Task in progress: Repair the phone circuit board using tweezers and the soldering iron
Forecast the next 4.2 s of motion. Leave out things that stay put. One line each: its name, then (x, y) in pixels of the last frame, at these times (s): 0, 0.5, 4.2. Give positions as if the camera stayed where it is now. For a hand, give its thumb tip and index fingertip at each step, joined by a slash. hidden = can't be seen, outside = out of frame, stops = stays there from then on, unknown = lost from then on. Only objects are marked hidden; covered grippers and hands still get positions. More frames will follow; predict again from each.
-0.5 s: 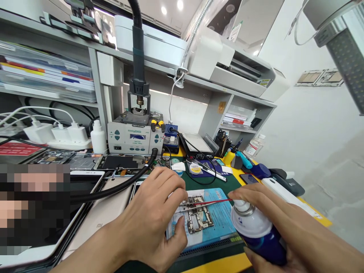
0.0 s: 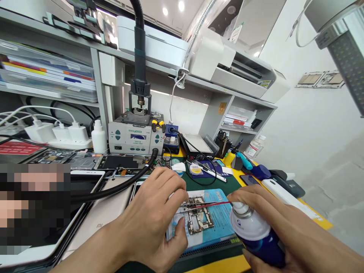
blue spray can with red straw: (257, 234) (259, 233) (269, 153)
left hand: (182, 216)/(190, 208) (182, 217)/(190, 208) (175, 195)/(188, 197)
right hand: (254, 232)/(227, 201) (258, 235)/(231, 199) (286, 132)/(287, 131)

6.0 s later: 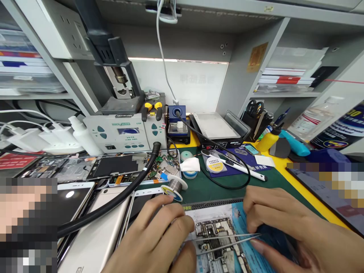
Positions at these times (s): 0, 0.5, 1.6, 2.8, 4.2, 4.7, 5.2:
slim silver pointed tweezers: (229, 240) (223, 229) (223, 213) (227, 237) (217, 219) stops
steel tweezers with perforated handle: hidden hidden hidden hidden (238, 162) (235, 160) (290, 138)
right hand: (258, 235)/(256, 242) (256, 226)/(252, 228) (245, 217)/(242, 216) (256, 236)/(248, 242) (239, 161)/(238, 154) (237, 162)/(235, 155) (289, 136)/(286, 145)

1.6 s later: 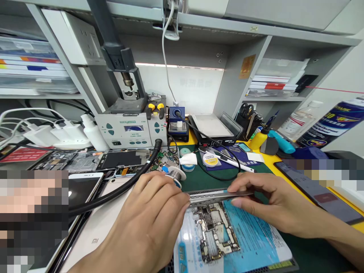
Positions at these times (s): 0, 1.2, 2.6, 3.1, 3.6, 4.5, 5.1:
slim silver pointed tweezers: (216, 197) (219, 219) (211, 207) (211, 207) (211, 207) (211, 207) hidden
steel tweezers with perforated handle: hidden hidden (231, 159) (229, 157) (271, 134) (229, 177) (231, 188)
left hand: (180, 201)/(192, 203) (198, 224)/(197, 217) unknown
right hand: (233, 197)/(231, 199) (241, 213)/(235, 218) (232, 157)/(232, 151) (230, 158)/(229, 152) (270, 132)/(269, 140) (222, 218)/(223, 209) (222, 214)/(213, 204)

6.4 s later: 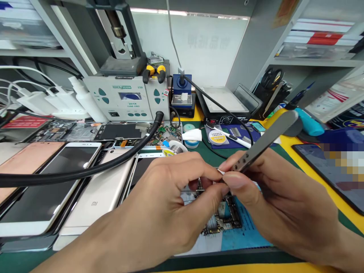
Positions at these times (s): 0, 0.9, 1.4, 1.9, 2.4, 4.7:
steel tweezers with perforated handle: (256, 150) (257, 165) (254, 170) (253, 174) (251, 175) (237, 176)
left hand: (220, 181)/(225, 203) (216, 186)/(224, 202) (213, 189)/(217, 203) (213, 193)/(216, 204) (215, 191)/(216, 206) unknown
right hand: (223, 174)/(228, 181) (224, 178)/(227, 186) (221, 184)/(224, 192) (219, 187)/(218, 191) (218, 187)/(224, 196) (222, 193)/(222, 202)

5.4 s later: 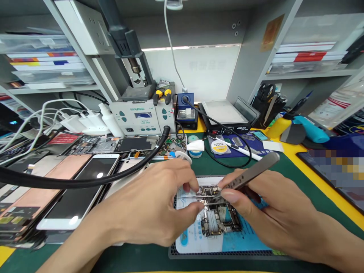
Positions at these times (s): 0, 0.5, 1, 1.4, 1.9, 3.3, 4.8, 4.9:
slim silver pointed tweezers: (206, 199) (209, 199) (227, 196) (213, 182) (208, 181) (216, 170) (226, 157) (226, 157)
steel tweezers with perforated handle: (246, 177) (243, 179) (305, 146) (261, 182) (251, 199) (279, 203) (272, 188) (271, 186)
left hand: (195, 202)/(191, 200) (192, 200)/(191, 211) (187, 197)/(188, 207) (184, 183)/(184, 192) (188, 178)/(191, 184) (201, 168)/(202, 163) (204, 260)/(211, 212) (206, 261)/(211, 209)
right hand: (225, 188)/(231, 206) (224, 190)/(229, 206) (249, 159)/(244, 159) (233, 177)/(223, 177) (227, 184)/(223, 188) (239, 178)/(236, 185) (246, 167)/(242, 172) (246, 167)/(242, 171)

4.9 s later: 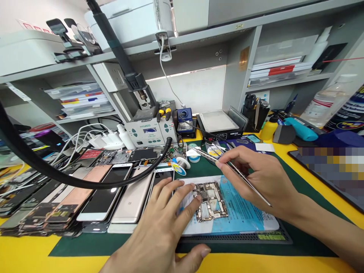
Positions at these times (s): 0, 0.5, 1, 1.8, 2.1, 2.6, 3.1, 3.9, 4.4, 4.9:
slim silver pointed tweezers: (209, 157) (209, 156) (209, 156) (209, 156) (209, 156) (204, 168) (204, 171) (201, 174) (201, 177) (201, 178)
steel tweezers with perforated handle: (241, 176) (240, 175) (241, 176) (241, 177) (241, 176) (241, 193) (240, 196) (239, 204) (241, 208) (239, 209)
left hand: (199, 241)/(201, 200) (203, 243)/(203, 200) (200, 241)/(200, 199) (200, 242)/(200, 202) (204, 260)/(201, 213) (182, 178)/(188, 155) (181, 181)/(186, 160) (173, 182)/(172, 181) (176, 181)/(177, 178) (177, 181)/(177, 180)
right hand: (224, 163)/(221, 166) (224, 163)/(221, 167) (213, 165)/(216, 164) (224, 162)/(221, 166) (223, 163)/(220, 166) (221, 176)/(217, 180) (222, 180)/(218, 185) (226, 184)/(216, 193) (226, 189)/(218, 195) (228, 190)/(217, 196)

